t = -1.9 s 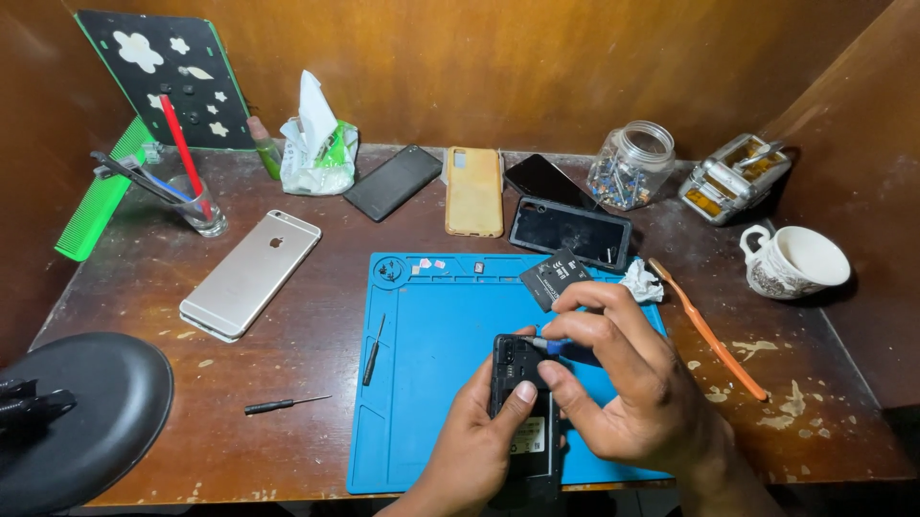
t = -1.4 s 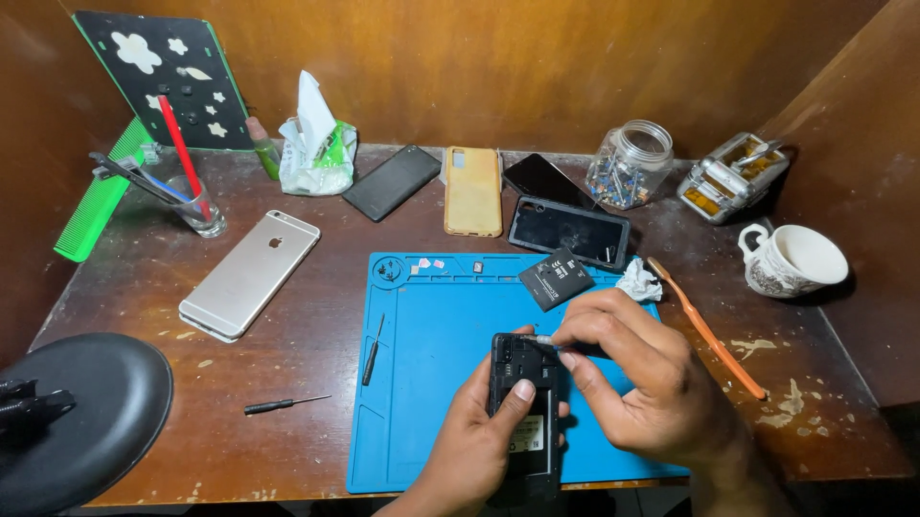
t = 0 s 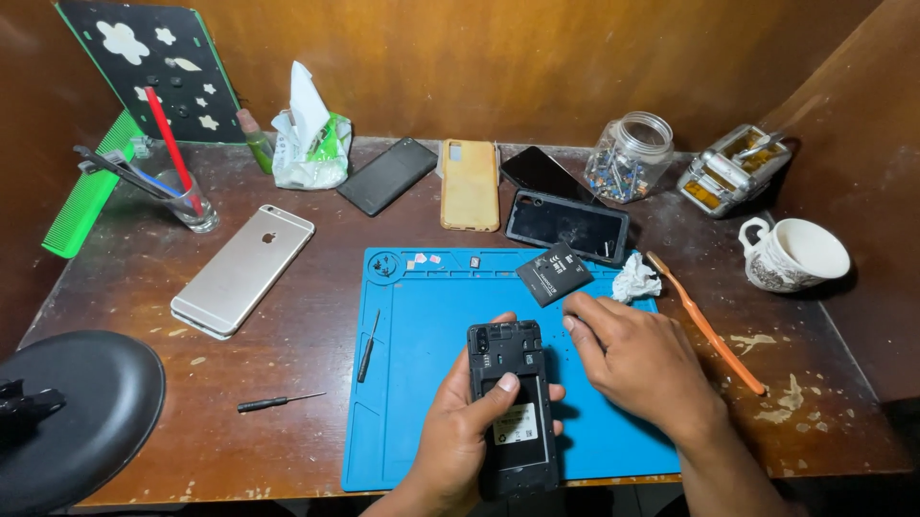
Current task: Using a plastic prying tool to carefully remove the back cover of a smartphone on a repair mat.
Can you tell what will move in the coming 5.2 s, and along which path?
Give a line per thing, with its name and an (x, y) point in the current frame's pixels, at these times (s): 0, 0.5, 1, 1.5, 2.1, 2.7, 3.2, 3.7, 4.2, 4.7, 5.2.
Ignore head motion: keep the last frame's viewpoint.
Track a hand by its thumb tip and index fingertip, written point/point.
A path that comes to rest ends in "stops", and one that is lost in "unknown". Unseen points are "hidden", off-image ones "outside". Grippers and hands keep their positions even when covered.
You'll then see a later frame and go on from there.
blue-handled screwdriver: hidden hidden (645, 330) (580, 351) (537, 370) (541, 367) (529, 373) (531, 371) (543, 371) stops
left hand: (515, 372)/(508, 319) (531, 386)/(510, 320) (521, 373)/(508, 316) (516, 364)/(504, 308) (509, 362)/(509, 311) (520, 367)/(512, 313) (523, 370)/(511, 310) stops
right hand: (571, 325)/(575, 327) (572, 311)/(562, 296) (632, 328)/(611, 305) (582, 364)/(569, 342) (537, 386)/(545, 355) (537, 383)/(545, 345) (522, 407)/(531, 352) (538, 393)/(523, 355) (541, 380)/(542, 332) (525, 390)/(538, 348) (531, 376)/(535, 352)

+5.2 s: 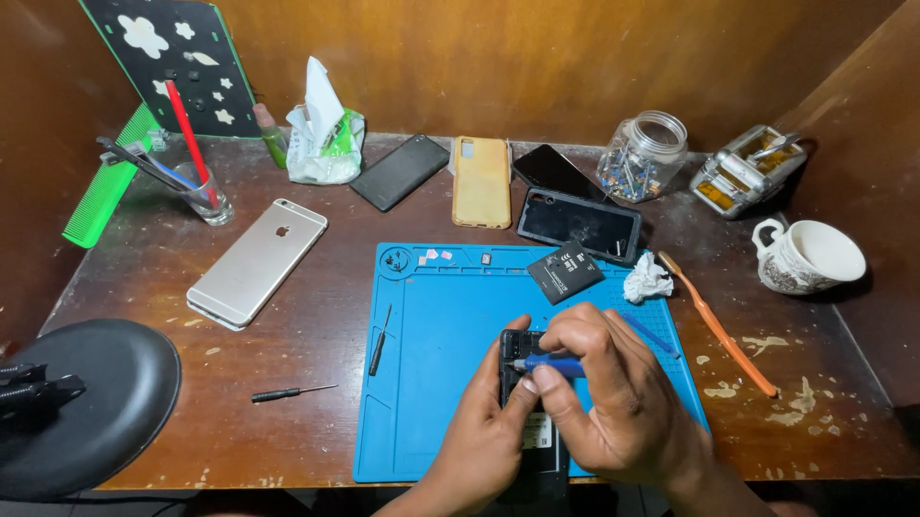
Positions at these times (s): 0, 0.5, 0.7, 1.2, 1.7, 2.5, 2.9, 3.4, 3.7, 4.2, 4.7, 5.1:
black smartphone with exposed battery bay: (535, 416) (535, 415) (535, 415) (535, 415) (535, 417) (535, 416) (534, 415) (510, 404) (497, 393) (502, 395) (507, 400) (513, 410)
blue-handled screwdriver: (552, 366) (548, 367) (541, 368) (556, 368) (551, 375) (553, 367) (575, 353) (630, 334) (634, 327) (641, 315) (647, 303) (609, 330)
left hand: (540, 368)/(529, 317) (539, 371)/(530, 318) (539, 373)/(531, 319) (537, 373)/(530, 319) (541, 373)/(532, 319) (539, 372)/(533, 322) (534, 369)/(531, 324) (497, 336)/(525, 336) (474, 320)/(509, 314) (486, 322)/(521, 330) (509, 345)/(520, 313) (523, 352)/(523, 319)
right hand: (542, 372)/(547, 349) (545, 382)/(545, 351) (553, 373)/(547, 361) (549, 370)/(553, 343) (530, 394)/(540, 357) (543, 380)/(544, 346) (582, 360)/(586, 348) (626, 336)/(598, 309) (593, 310)/(588, 302) (591, 312)/(579, 300) (639, 322)/(635, 288) (595, 343)/(575, 280)

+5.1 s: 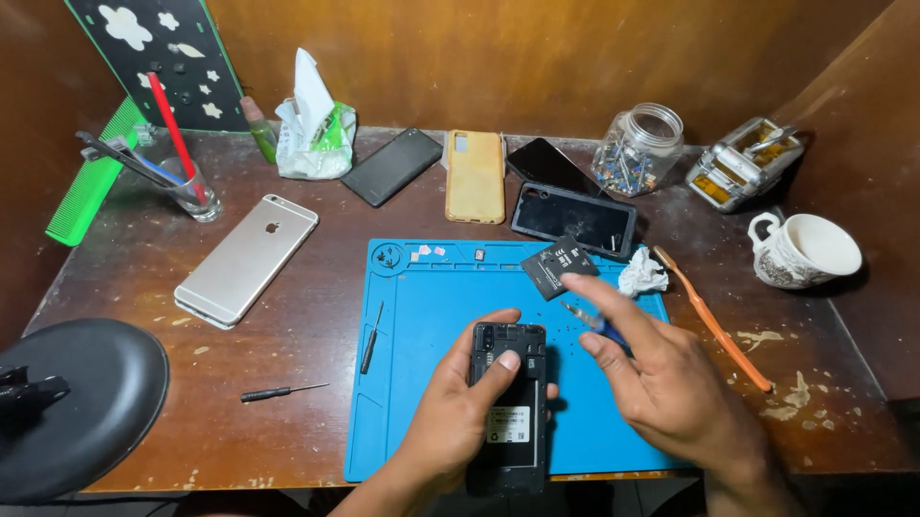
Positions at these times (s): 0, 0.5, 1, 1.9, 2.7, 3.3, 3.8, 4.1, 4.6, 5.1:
black smartphone with exposed battery bay: (507, 408) (510, 410) (511, 410) (518, 413) (518, 417) stops
blue-handled screwdriver: (604, 327) (632, 319) (568, 327) (540, 336) (531, 342) (548, 341) (540, 343) stops
left hand: (517, 349)/(517, 315) (526, 366)/(526, 320) (526, 369)/(527, 320) (531, 375)/(530, 318) (532, 379)/(536, 327) stops
right hand: (590, 340)/(570, 276) (610, 326)/(636, 301) (565, 338)/(564, 312) (527, 356)/(557, 310) (553, 353)/(528, 314) (559, 352)/(546, 307) (558, 350)/(540, 318) (554, 351)/(539, 326) (550, 359)/(536, 325) (546, 357)/(540, 332)

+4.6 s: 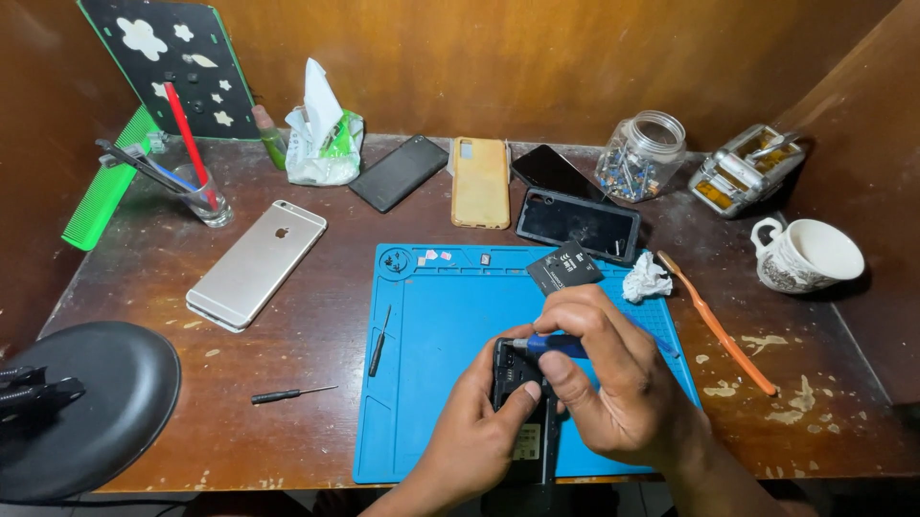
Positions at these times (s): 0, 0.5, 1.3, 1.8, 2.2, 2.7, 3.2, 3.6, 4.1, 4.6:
black smartphone with exposed battery bay: (526, 419) (527, 421) (528, 420) (529, 421) (529, 420) (529, 421) (528, 419) (516, 412) (510, 402) (508, 399)
blue-handled screwdriver: (546, 345) (540, 343) (544, 346) (542, 342) (541, 343) (537, 348) (533, 338) (597, 326) (620, 321) (620, 318)
left hand: (538, 378)/(541, 331) (536, 382)/(542, 331) (541, 380)/(544, 332) (538, 382)/(543, 330) (538, 385)/(541, 329) (543, 375)/(546, 333) (537, 384)/(541, 331) (524, 367)/(520, 324) (517, 361)/(516, 315) (409, 311)/(517, 307)
right hand: (554, 359)/(541, 327) (550, 358)/(545, 333) (547, 372)/(532, 332) (553, 350)/(543, 326) (550, 353)/(539, 330) (535, 369)/(533, 332) (546, 354)/(538, 338) (571, 335)/(602, 332) (607, 322)/(588, 283) (625, 326)/(598, 312)

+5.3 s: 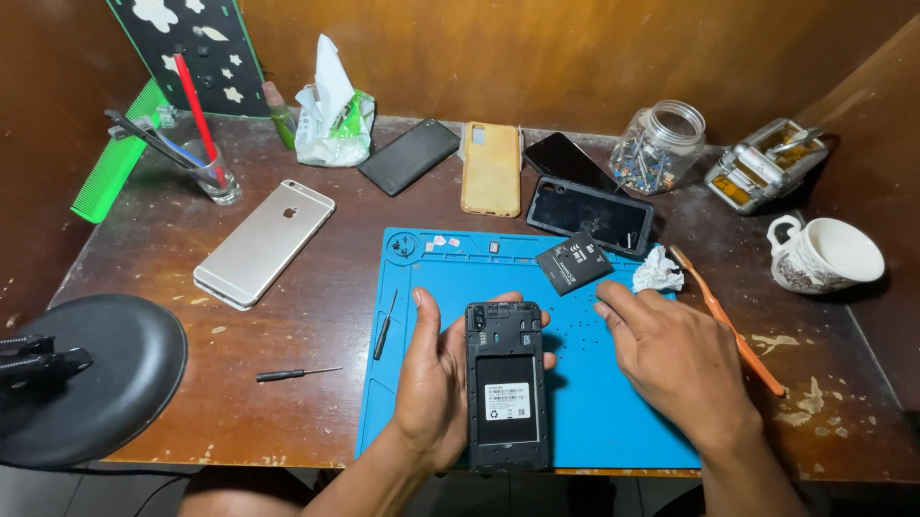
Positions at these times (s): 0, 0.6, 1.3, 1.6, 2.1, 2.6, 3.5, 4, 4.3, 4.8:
black smartphone with exposed battery bay: (506, 385) (504, 390) (485, 368) (489, 371) (488, 369) (486, 366) (490, 375) (492, 377) (493, 377) (483, 357)
blue-handled screwdriver: hidden hidden (670, 389) (680, 391) (683, 402) stops
blue plastic prying tool: (669, 327) (669, 327) (669, 327) (669, 327) (624, 330) (585, 334) (645, 278) (619, 293) (605, 301) (613, 264)
left hand: (419, 290)/(523, 294) (437, 293)/(521, 304) (486, 323)/(490, 299) (489, 324)/(496, 303) (492, 329)/(495, 301) (490, 324)/(496, 299) (495, 329)/(499, 302) (497, 331)/(502, 306) (500, 333)/(505, 306) (474, 316)/(471, 297)
right hand: (609, 316)/(605, 299) (605, 312)/(594, 290) (639, 386)/(638, 385) (635, 392)/(635, 374) (652, 326)/(652, 326) (578, 347)/(576, 320) (638, 288)/(616, 274) (580, 314)/(551, 308) (616, 304)/(587, 294) (592, 265)/(572, 264)

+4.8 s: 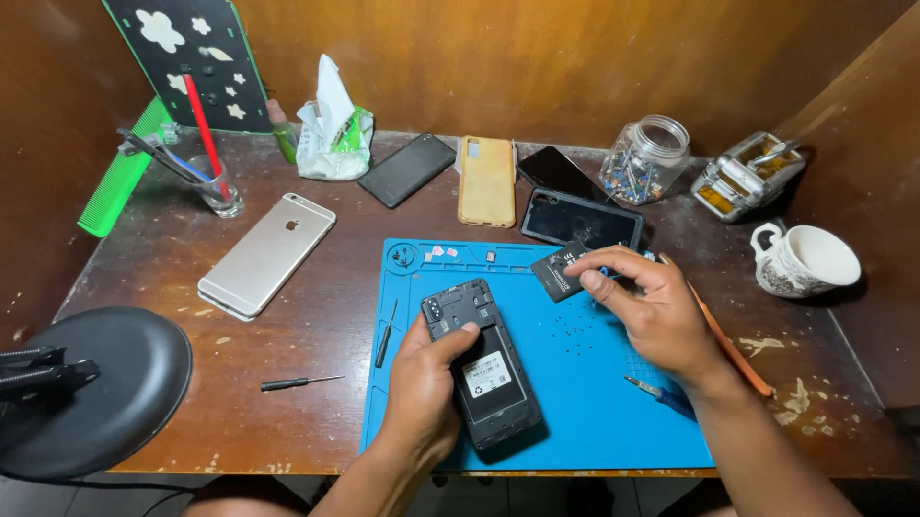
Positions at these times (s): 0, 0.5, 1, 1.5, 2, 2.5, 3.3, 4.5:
black smartphone with exposed battery bay: (482, 363) (490, 363) (494, 360) (470, 326) (533, 348) (497, 323) (482, 320) (475, 322)
blue plastic prying tool: (605, 271) (611, 266) (618, 273) (557, 326) (585, 317) (621, 306) (584, 358) (574, 365)
left hand: (472, 324)/(469, 305) (480, 320)/(478, 302) (484, 319)/(480, 298) (443, 301)/(435, 277) (512, 349)/(525, 327) (500, 306)/(489, 327) (514, 323)/(489, 307) (524, 327)/(478, 309)
right hand: (585, 272)/(566, 272) (590, 271)/(589, 268) (605, 266)/(606, 263) (510, 342)/(526, 336) (581, 320)/(577, 300) (600, 297)/(568, 315) (581, 361)/(559, 357) (562, 366)/(551, 365)

